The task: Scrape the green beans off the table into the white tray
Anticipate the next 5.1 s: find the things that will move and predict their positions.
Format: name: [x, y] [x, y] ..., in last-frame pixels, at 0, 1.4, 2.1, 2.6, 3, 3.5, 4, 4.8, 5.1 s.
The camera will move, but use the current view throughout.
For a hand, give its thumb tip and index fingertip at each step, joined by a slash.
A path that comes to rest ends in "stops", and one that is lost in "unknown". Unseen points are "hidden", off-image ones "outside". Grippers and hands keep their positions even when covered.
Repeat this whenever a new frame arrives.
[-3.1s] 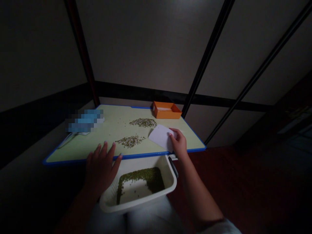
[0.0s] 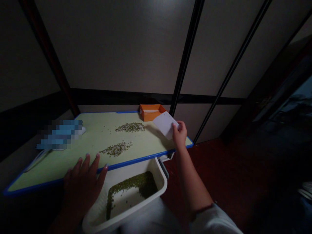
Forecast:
white paper card: [166, 124] [144, 136] [155, 144] [152, 147] [154, 144] [152, 146] [156, 144] [155, 144] [158, 144]
right hand: [174, 124]/[174, 124] [150, 132]/[149, 130] [163, 138]/[163, 138] [160, 139]/[160, 139] [161, 138]/[162, 138] [158, 139]/[159, 139] [163, 138]/[164, 138] [163, 138]/[163, 138] [166, 138]/[166, 139]

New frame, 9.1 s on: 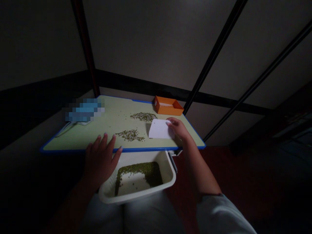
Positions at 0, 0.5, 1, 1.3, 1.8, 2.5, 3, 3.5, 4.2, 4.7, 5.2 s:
white paper card: [161, 129] [159, 135] [162, 135] [161, 139] [160, 138] [174, 134] [170, 138] [169, 139] [168, 138] [165, 137] [163, 135]
right hand: [166, 123]/[166, 122] [165, 128]/[164, 128] [170, 130]/[169, 129] [170, 133]/[170, 133] [168, 133]/[168, 133] [183, 130]/[182, 130] [179, 134]/[179, 134] [178, 134]/[177, 134] [177, 133]/[176, 134] [174, 133]/[174, 132] [172, 130]/[171, 130]

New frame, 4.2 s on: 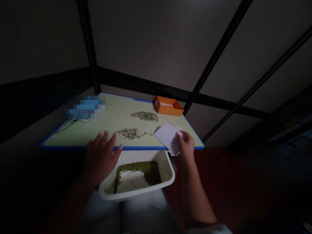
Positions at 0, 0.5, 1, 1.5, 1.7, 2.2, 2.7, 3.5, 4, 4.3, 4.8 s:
white paper card: [168, 138] [165, 136] [163, 134] [161, 134] [160, 134] [159, 134] [157, 134] [154, 137] [166, 132] [167, 136] [163, 141]
right hand: [177, 133]/[176, 133] [174, 132]/[173, 132] [172, 130]/[171, 129] [169, 129]/[169, 130] [168, 128]/[168, 129] [167, 128]/[167, 129] [165, 127]/[165, 127] [160, 130]/[159, 129] [175, 128]/[173, 126] [177, 132]/[176, 131] [171, 135]/[170, 133]

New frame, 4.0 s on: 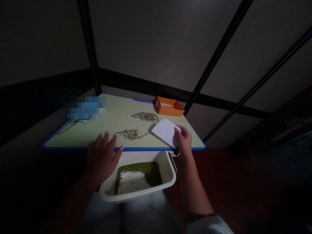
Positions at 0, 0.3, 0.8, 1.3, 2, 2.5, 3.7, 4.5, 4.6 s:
white paper card: [166, 133] [168, 137] [163, 141] [152, 140] [168, 138] [168, 136] [170, 137] [168, 137] [167, 137]
right hand: [175, 128]/[174, 127] [178, 133]/[177, 132] [172, 136]/[171, 134] [161, 134]/[160, 131] [178, 134]/[177, 132] [177, 133]/[177, 131] [180, 133]/[179, 132] [178, 133]/[177, 132] [177, 133]/[176, 132]

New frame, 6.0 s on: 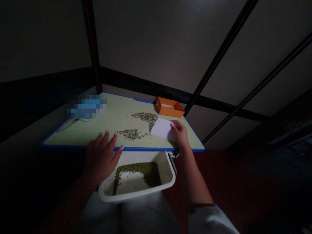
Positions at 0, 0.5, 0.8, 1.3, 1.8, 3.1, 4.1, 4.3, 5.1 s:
white paper card: [163, 129] [162, 129] [163, 130] [161, 132] [158, 134] [151, 142] [159, 131] [167, 128] [158, 126]
right hand: [171, 124]/[170, 123] [170, 124]/[168, 122] [171, 125]/[169, 123] [170, 127]/[168, 125] [166, 128]/[164, 126] [160, 152]/[152, 147] [164, 142]/[160, 134] [172, 138]/[167, 130] [165, 122]/[162, 120]

